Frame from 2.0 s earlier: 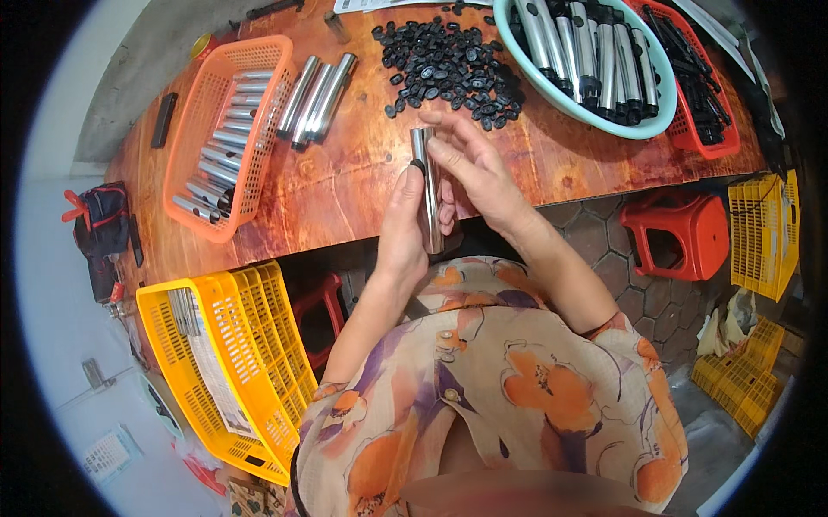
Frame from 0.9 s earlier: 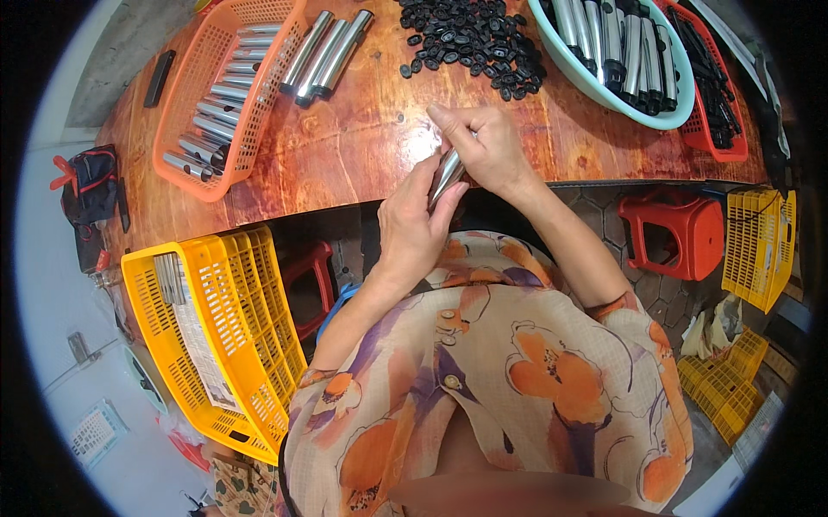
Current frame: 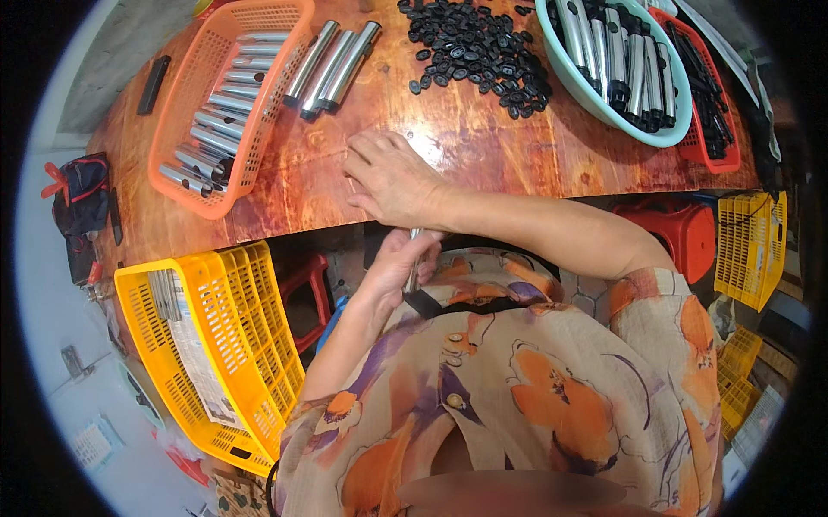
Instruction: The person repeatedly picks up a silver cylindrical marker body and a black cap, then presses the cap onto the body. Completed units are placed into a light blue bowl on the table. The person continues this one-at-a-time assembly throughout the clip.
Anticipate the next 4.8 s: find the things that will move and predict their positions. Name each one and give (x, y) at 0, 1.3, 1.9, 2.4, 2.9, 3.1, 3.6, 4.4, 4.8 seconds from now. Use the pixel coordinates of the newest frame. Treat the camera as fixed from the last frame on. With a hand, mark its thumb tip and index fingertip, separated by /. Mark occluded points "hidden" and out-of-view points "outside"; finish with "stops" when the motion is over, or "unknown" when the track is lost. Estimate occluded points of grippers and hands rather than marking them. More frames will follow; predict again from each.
silver cylindrical marker body: (414, 255) (407, 234) (413, 231) (469, 196) (465, 127) (491, 110) (525, 103) (475, 157) (492, 156)
left hand: (438, 233)/(435, 242) (452, 240)/(449, 241) (443, 240)/(434, 226) (456, 167)/(482, 183) (446, 118)/(462, 116) (454, 119)/(459, 110) (482, 117)/(477, 91) (471, 144)/(473, 148) (490, 145)/(489, 152)
right hand: (358, 197)/(353, 168) (351, 196)/(344, 161) (394, 183)/(407, 176) (488, 148)/(486, 121) (472, 173)/(471, 151) (497, 159)/(495, 132) (530, 141)/(536, 103) (611, 7)/(625, 4) (630, 11)/(630, 5)

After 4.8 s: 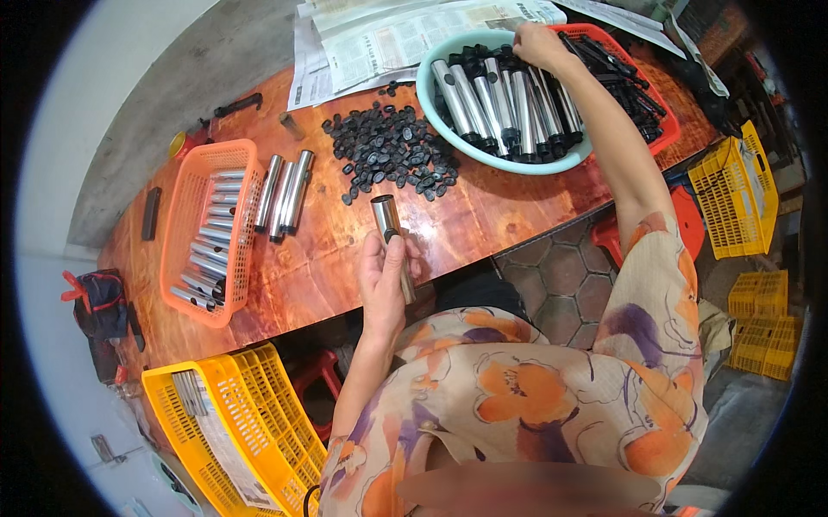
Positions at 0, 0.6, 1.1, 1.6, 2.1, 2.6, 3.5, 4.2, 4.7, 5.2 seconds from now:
silver cylindrical marker body: (393, 248) (410, 249) (402, 256) (428, 263) (398, 219) (490, 86) (491, 98) (491, 98) hidden hidden
silver cylindrical marker body: (298, 191) (298, 191) (298, 191) (298, 191) (298, 191) (297, 189) (352, 203) (415, 202) (515, 80) (495, 90)
silver cylindrical marker body: (282, 202) (282, 202) (282, 202) (282, 202) (282, 202) (282, 202) (282, 202) (295, 202) (326, 236) (359, 262)
left hand: (397, 237)/(403, 241) (411, 238)/(422, 228) (400, 246)/(418, 232) (430, 273)/(421, 245) (404, 209)/(410, 198) (316, 171)/(298, 163) (332, 189)/(344, 184) (311, 194)/(291, 186) (309, 216)/(330, 207) (340, 245)/(361, 236)
right hand: (518, 44)/(518, 38) (417, 173)/(404, 162) (411, 192)/(390, 192) (389, 246)/(386, 254) (413, 247)/(410, 203) (496, 98)/(495, 74) (374, 239)/(373, 205) (426, 230)/(424, 218) (521, 104)/(535, 88) (459, 120)/(472, 93)

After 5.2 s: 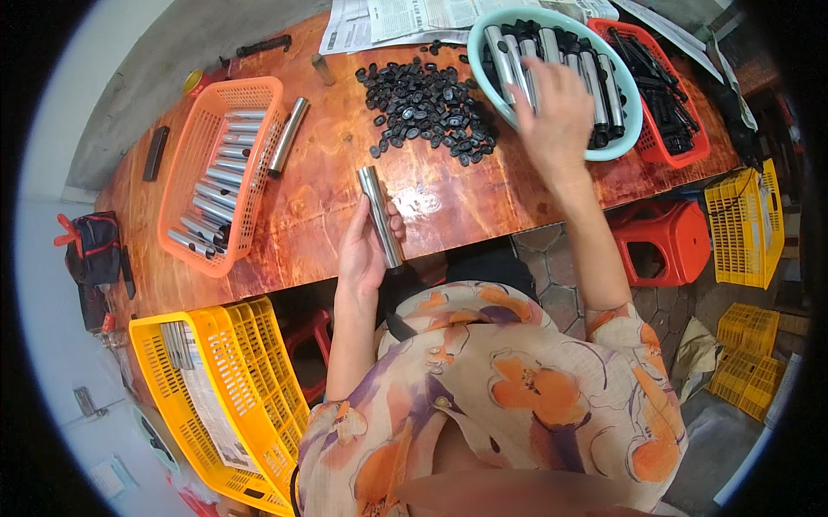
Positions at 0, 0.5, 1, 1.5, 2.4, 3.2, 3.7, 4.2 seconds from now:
silver cylindrical marker body: (380, 218) (376, 216) (371, 216) (369, 217) (383, 226) (391, 229) (411, 255) (417, 240)
small black oval cap: hidden hidden (381, 170) (363, 192) (374, 203) (385, 205) (409, 218) hidden
left hand: (361, 198)/(385, 191) (355, 198)/(382, 183) (348, 201)/(371, 189) (344, 200)/(366, 189) (362, 202)/(389, 199) (374, 204)/(399, 200) (395, 216)/(431, 213) (433, 244)/(415, 223)
right hand: (511, 87)/(530, 63) (388, 153)/(385, 137) (383, 176)/(387, 162) (370, 205)/(372, 181) (398, 203)/(396, 190) (398, 209)/(390, 159) (404, 187)/(387, 184) (405, 182)/(419, 206)

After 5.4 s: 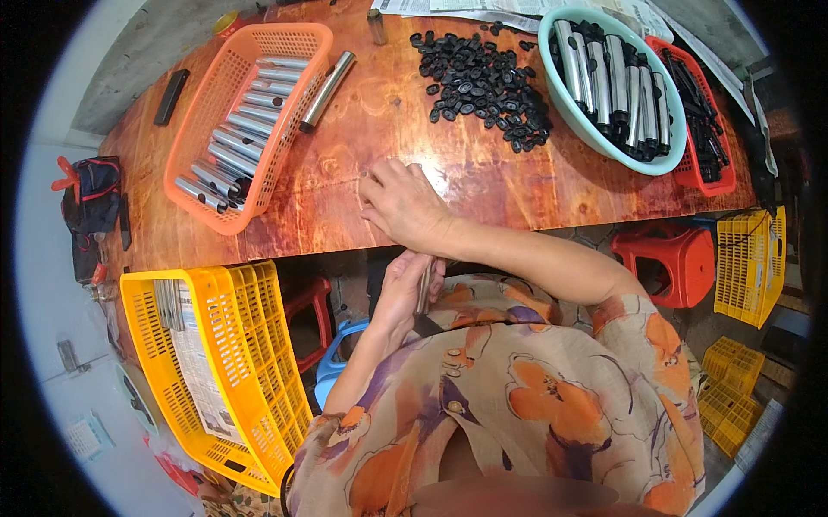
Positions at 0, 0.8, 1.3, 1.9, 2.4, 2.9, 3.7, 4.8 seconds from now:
silver cylindrical marker body: (424, 282) (414, 269) (420, 263) (423, 248) (403, 183) (411, 167) (423, 161) (422, 181)
left hand: (430, 246)/(439, 263) (449, 271)/(444, 272) (453, 260)/(445, 260) (409, 225)/(436, 238) (400, 173)/(410, 171) (423, 169)/(416, 157) (428, 169)/(418, 153) (442, 170)/(424, 158)
right hand: (372, 212)/(371, 195) (360, 237)/(355, 205) (360, 237)/(356, 207) (440, 217)/(433, 197) (539, 145)/(538, 137) (595, 18)/(601, 15) (438, 106)/(422, 113) (375, 150)/(402, 144)

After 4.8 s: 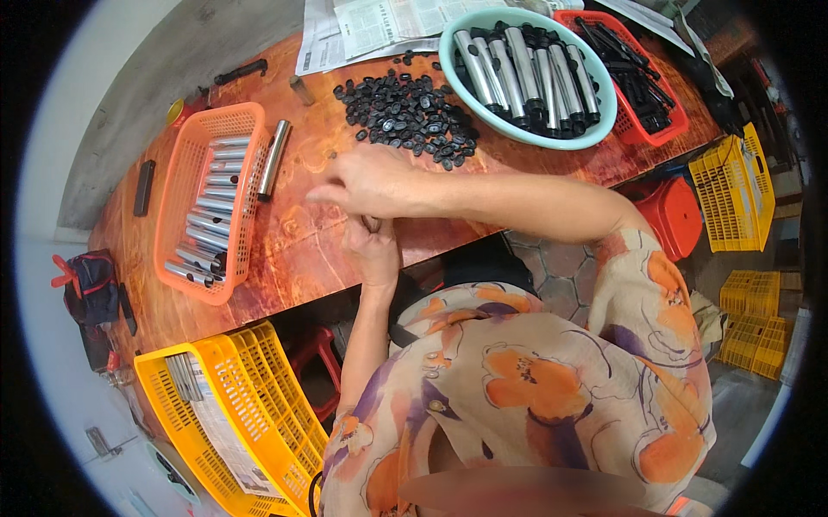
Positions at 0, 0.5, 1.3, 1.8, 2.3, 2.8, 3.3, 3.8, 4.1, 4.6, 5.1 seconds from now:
silver cylindrical marker body: (371, 220) (388, 223) (363, 181) (566, 59) (560, 67) (524, 65) stops
silver cylindrical marker body: (274, 159) (274, 159) (274, 159) (274, 151) (286, 164) (358, 227) (359, 231) (364, 226) (371, 219) (362, 217) (334, 226)
small black oval cap: hidden (385, 220) (357, 184) hidden hidden hidden hidden hidden hidden hidden hidden
small black oval cap: hidden hidden hidden hidden hidden hidden hidden (370, 189) (363, 202) (359, 205) hidden
left hand: (388, 205)/(369, 198) (416, 224)/(400, 227) (389, 186)/(395, 197) (286, 149)/(274, 136) (294, 164)/(280, 164) (335, 206)/(362, 205) (335, 216)/(362, 203) (342, 215)/(358, 203) (343, 210)/(363, 192) (350, 209)/(335, 189) (318, 217)/(315, 203)
right hand: (319, 204)/(344, 191) (345, 216)/(358, 207) (394, 244)/(377, 210) (575, 103)/(567, 112) (570, 87)/(586, 81) (398, 170)/(392, 157) (393, 170)/(386, 153) (379, 193)/(374, 188) (370, 209)/(366, 194) (376, 214)/(374, 200) (398, 169)/(398, 162)

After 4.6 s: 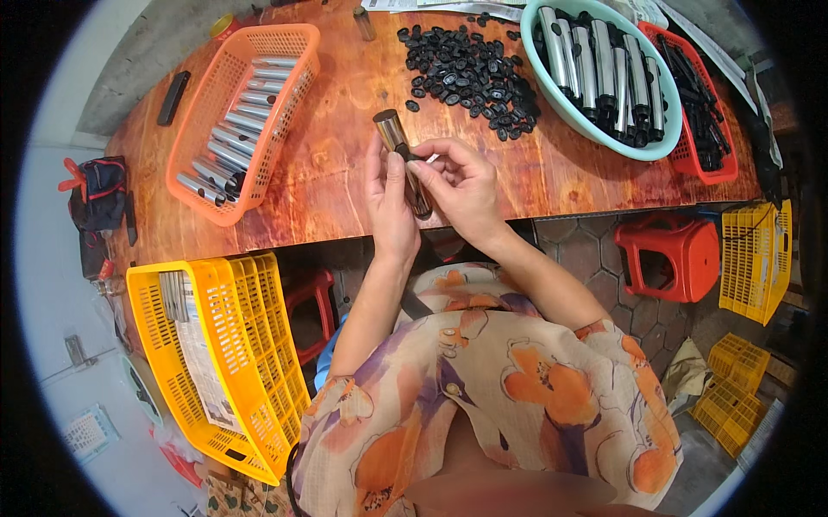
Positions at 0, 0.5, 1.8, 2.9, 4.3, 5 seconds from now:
silver cylindrical marker body: (404, 164) (373, 167) (388, 154) (346, 151) (354, 148) (357, 144)
short metal punch tool: (364, 23) (364, 23) (359, 22) (370, 89) (373, 85) (365, 87)
small black oval cap: (402, 151) hidden (390, 172) (362, 165) (366, 164) (369, 160)
left hand: (392, 154)/(379, 130) (356, 154)/(355, 139) (417, 155)/(392, 140) (379, 146)/(367, 135) (384, 146)/(370, 136) (389, 141)/(369, 131)
right hand: (418, 164)/(420, 150) (451, 126)/(452, 118) (385, 50)/(374, 35) (360, 39)/(375, 57) (368, 34)/(388, 56) (362, 37)/(378, 58)

